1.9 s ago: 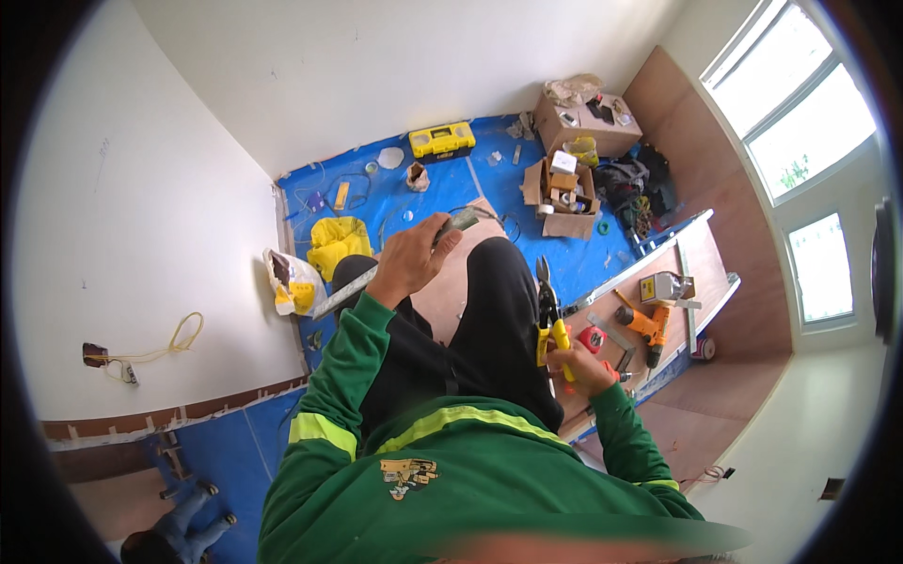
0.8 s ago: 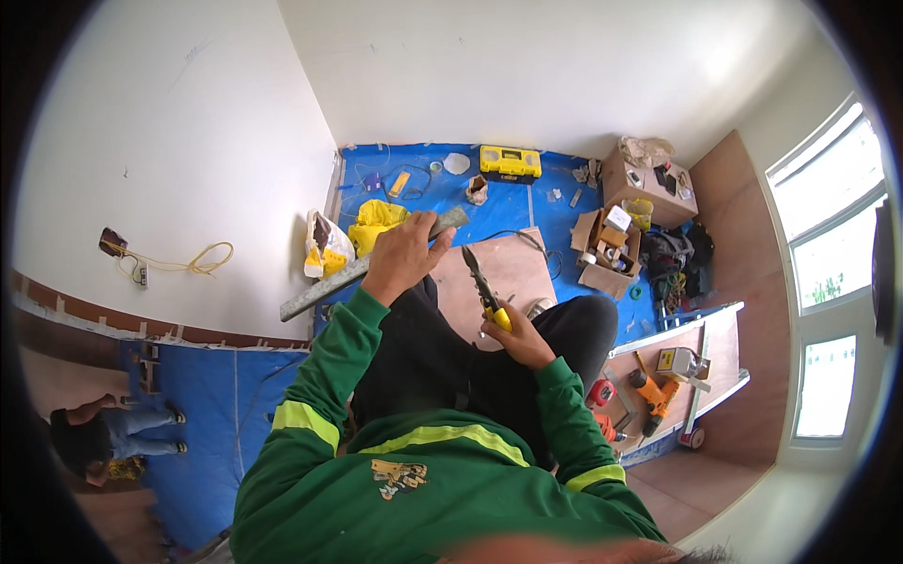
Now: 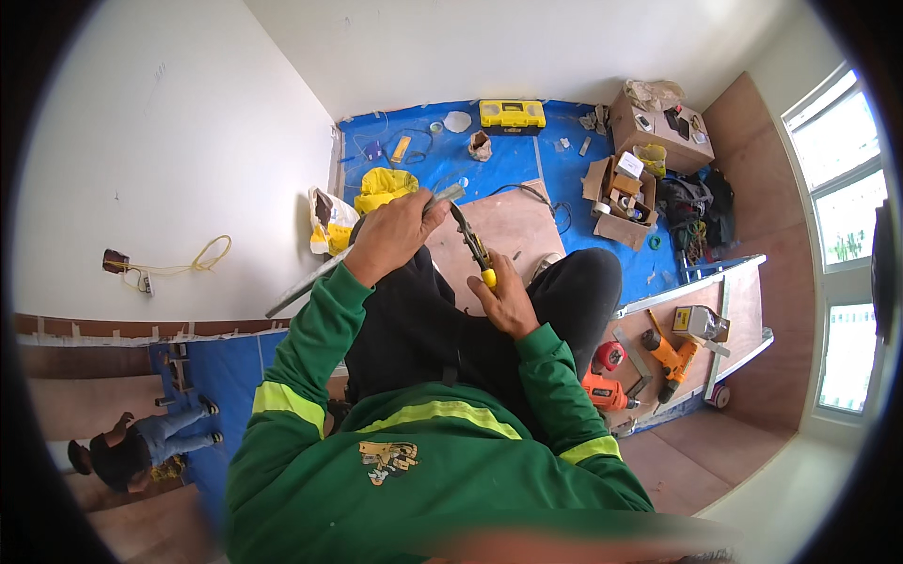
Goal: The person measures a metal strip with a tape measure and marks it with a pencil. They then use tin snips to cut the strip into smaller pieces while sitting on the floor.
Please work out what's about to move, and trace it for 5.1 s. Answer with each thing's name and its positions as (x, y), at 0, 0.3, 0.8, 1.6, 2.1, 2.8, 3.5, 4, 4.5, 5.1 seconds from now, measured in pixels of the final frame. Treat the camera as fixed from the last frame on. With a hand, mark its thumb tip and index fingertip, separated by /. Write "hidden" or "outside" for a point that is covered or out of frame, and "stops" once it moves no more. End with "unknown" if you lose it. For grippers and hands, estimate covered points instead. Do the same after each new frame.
galvanized metal strip: (364, 245) (369, 250) (371, 241) (367, 249) (322, 131) (377, 134) (407, 147) (418, 150) (451, 140) (430, 153)
yellow-handled tin snips: (478, 254) (479, 253) (483, 245) (479, 234) (468, 263) (469, 270) (469, 273) (476, 267) (473, 284) (465, 238)
left hand: (445, 207)/(423, 208) (451, 209)/(429, 210) (457, 204)/(433, 203) (371, 212)/(406, 209) (315, 132)/(359, 142) (370, 125)/(404, 153) (402, 136)/(428, 167) (415, 137)/(439, 157) (447, 163)/(449, 186) (431, 156)/(447, 187)
right hand: (472, 279)/(484, 255) (473, 281)/(488, 273) (479, 272)/(488, 271) (479, 259)/(489, 259) (466, 301)/(471, 287) (468, 307)/(473, 289) (470, 309)/(475, 292) (480, 298)/(484, 290) (483, 312)/(490, 309) (466, 251)/(471, 227)

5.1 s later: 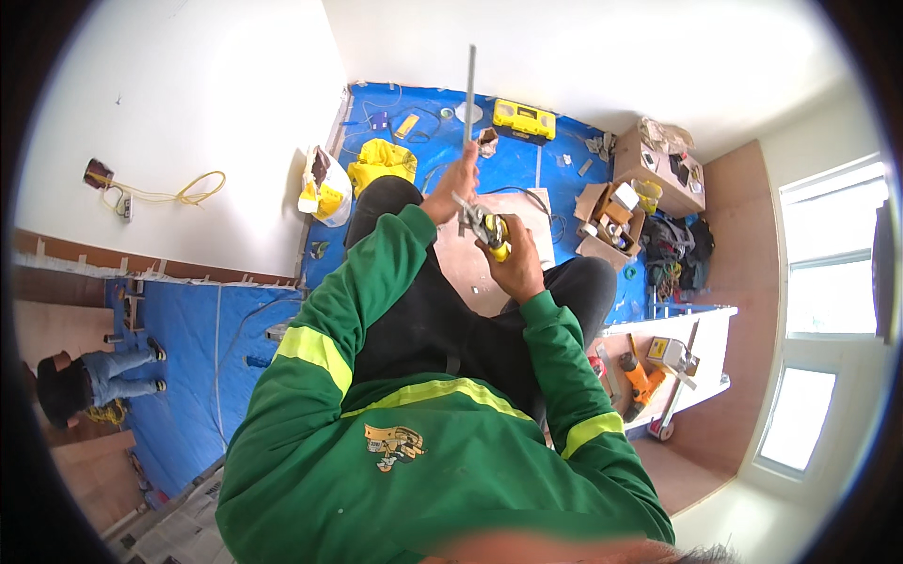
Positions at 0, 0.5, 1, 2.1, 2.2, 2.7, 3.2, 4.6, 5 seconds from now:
galvanized metal strip: (468, 138) (500, 177) (465, 161) (446, 168) (455, 167) (467, 171) (473, 175) (401, 103) (413, 111)
yellow-handled tin snips: (487, 230) (485, 219) (457, 243) (465, 284) (464, 283) (465, 278) (464, 279) (480, 275) (482, 263)
left hand: (470, 141)/(474, 176) (498, 182)/(491, 218) (465, 144)/(473, 175) (454, 192)/(453, 180) (460, 197)/(464, 181) (471, 196)/(479, 181) (476, 203)/(484, 185) (442, 103)/(413, 102) (457, 112)/(419, 104)
right hand: (484, 243)/(496, 220) (471, 245)/(484, 229) (462, 260)/(465, 238) (474, 310)/(478, 279) (471, 310)/(474, 279) (467, 307)/(470, 275) (466, 304)/(471, 281) (469, 309)/(482, 294) (467, 297)/(480, 276)

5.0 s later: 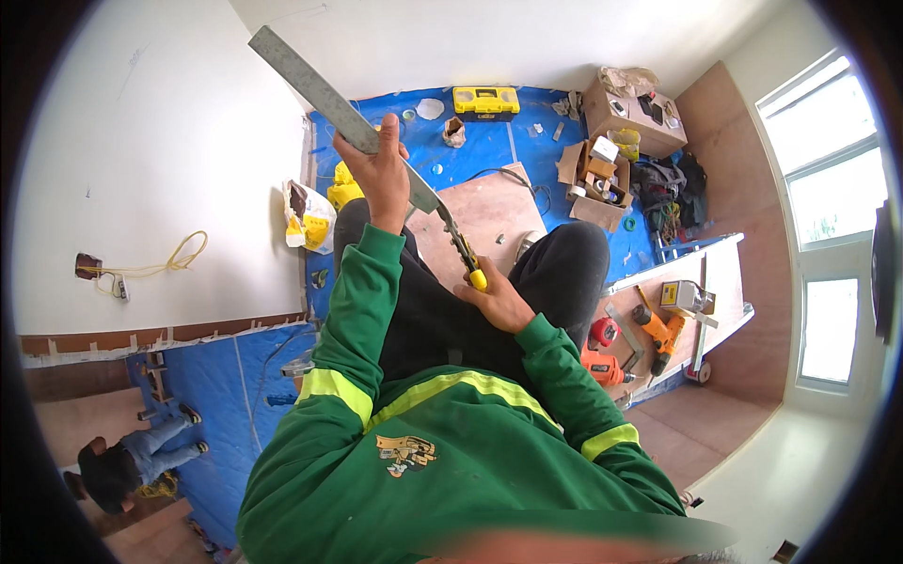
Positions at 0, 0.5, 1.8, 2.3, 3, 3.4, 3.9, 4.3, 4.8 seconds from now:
galvanized metal strip: (353, 125) (362, 129) (374, 117) (380, 116) (420, 155) (394, 137) (368, 131) (416, 129) (463, 113)
yellow-handled tin snips: (466, 252) (467, 253) (470, 251) (472, 252) (476, 243) (473, 244) (472, 244) (492, 194) (494, 205)
left hand: (394, 113)/(358, 117) (403, 120)/(367, 122) (421, 117)/(383, 117) (426, 117)/(388, 115) (422, 117)/(402, 116) (425, 133)/(401, 136) (394, 121)/(381, 130) (451, 137)/(431, 136) (485, 175)/(452, 154)
right hand: (457, 290)/(467, 266) (457, 288)/(469, 270) (460, 287)/(470, 274) (465, 289)/(472, 270) (472, 276)/(477, 273) (471, 274)/(478, 270) (464, 277)/(470, 267) (462, 225)/(466, 220) (474, 237)/(486, 236)

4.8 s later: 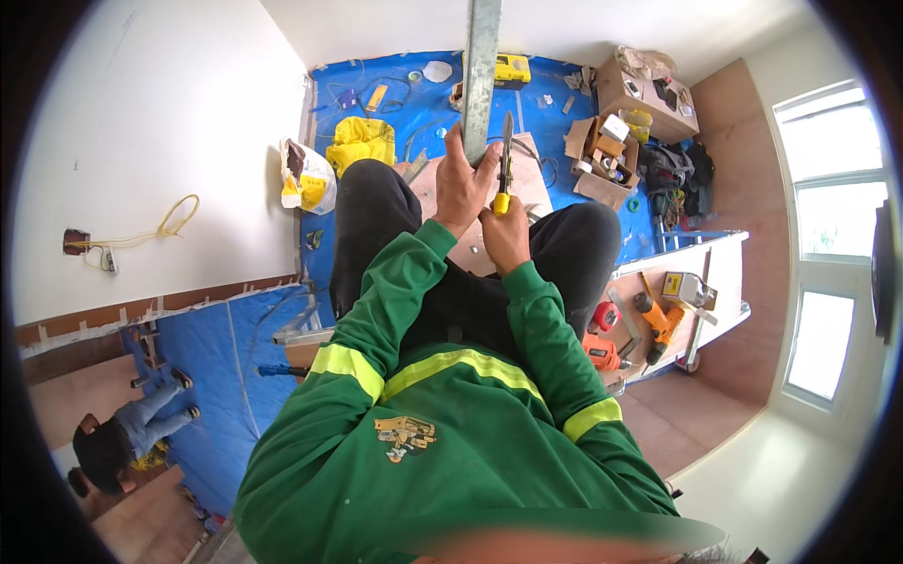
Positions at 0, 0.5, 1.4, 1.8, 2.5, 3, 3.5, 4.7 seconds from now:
galvanized metal strip: (480, 78) (443, 121) (351, 138) (369, 170) stops
yellow-handled tin snips: (504, 176) (526, 197) (509, 192) (491, 199) (483, 185) (491, 185) (497, 186) (490, 176)
left hand: (499, 145)/(465, 120) (468, 110)/(459, 116) (392, 109)/(390, 95) (433, 133)/(418, 126) (462, 136)/(439, 139) (464, 134)/(442, 139) (467, 141)/(439, 139) (450, 135)/(439, 128)
right hand: (480, 209)/(493, 208) (493, 216)/(497, 206) (491, 227)/(493, 208) (490, 231)/(499, 207) (474, 216)/(485, 199) (479, 210)/(496, 205) (482, 212)/(491, 218) (474, 204)/(481, 211)

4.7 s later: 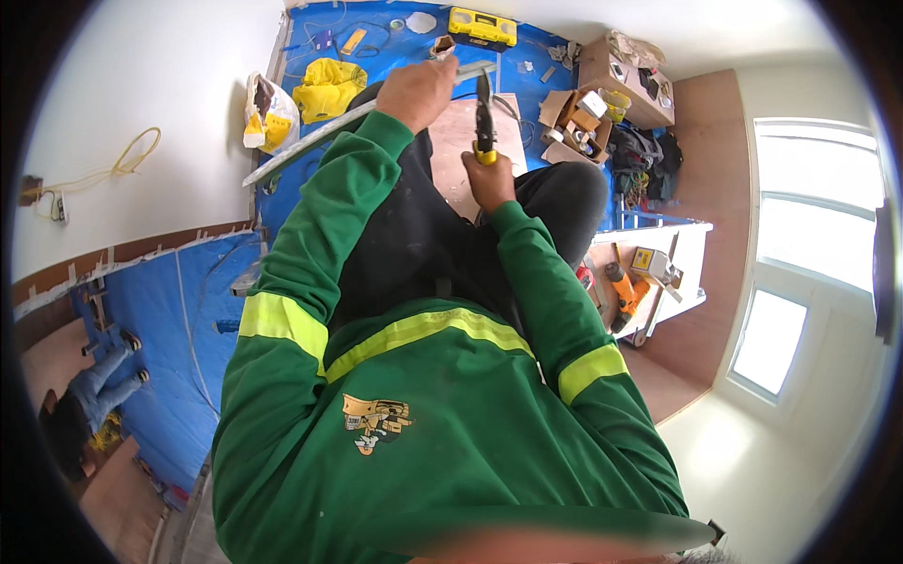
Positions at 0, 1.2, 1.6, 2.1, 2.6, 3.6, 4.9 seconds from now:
galvanized metal strip: (367, 109) (444, 69) (392, 7) outside (474, 0) (483, 10) (477, 6)
yellow-handled tin snips: (484, 128) (539, 129) (470, 169) stops
left hand: (455, 80)/(444, 72) (438, 60)/(450, 65) outside/(419, 5) outside/(469, 4) outside/(493, 19) outside/(505, 29) outside/(498, 23)
right hand: (465, 154)/(469, 163) (500, 158)/(496, 139) (464, 199)/(465, 195) (456, 204)/(460, 197) (456, 204)/(460, 196) (460, 211)/(465, 198) (463, 215)/(465, 193)

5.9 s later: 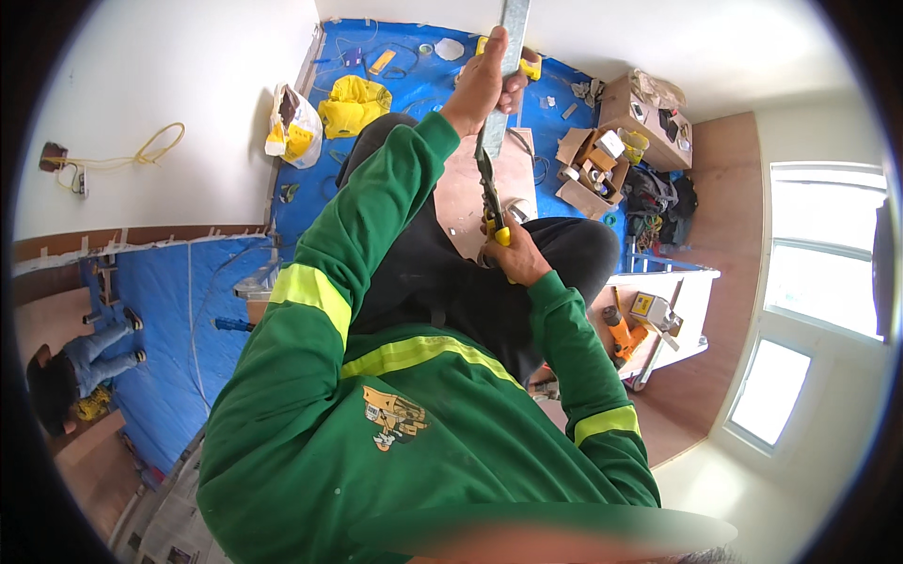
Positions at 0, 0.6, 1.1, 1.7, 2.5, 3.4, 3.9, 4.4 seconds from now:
galvanized metal strip: (509, 49) (488, 55) (485, 51) (530, 75) (406, 18) (433, 14) (565, 145) (443, 4)
yellow-handled tin snips: (492, 207) (486, 196) (494, 191) (479, 190) (486, 195) (475, 189) (454, 211) (481, 197)
left hand: (497, 28)/(533, 64) (474, 21)/(506, 50) (467, 20)/(506, 45) (528, 86)/(518, 90) (396, 8)/(426, 26) (448, 16)/(448, 28) (513, 161)/(516, 131) (438, 3)/(467, 28)
right hand: (483, 246)/(486, 224) (479, 231)/(482, 223) (476, 217)/(492, 228) (469, 216)/(484, 223) (468, 220)/(485, 216) (464, 214)/(486, 204) (450, 240)/(467, 232) (463, 226)/(469, 222)

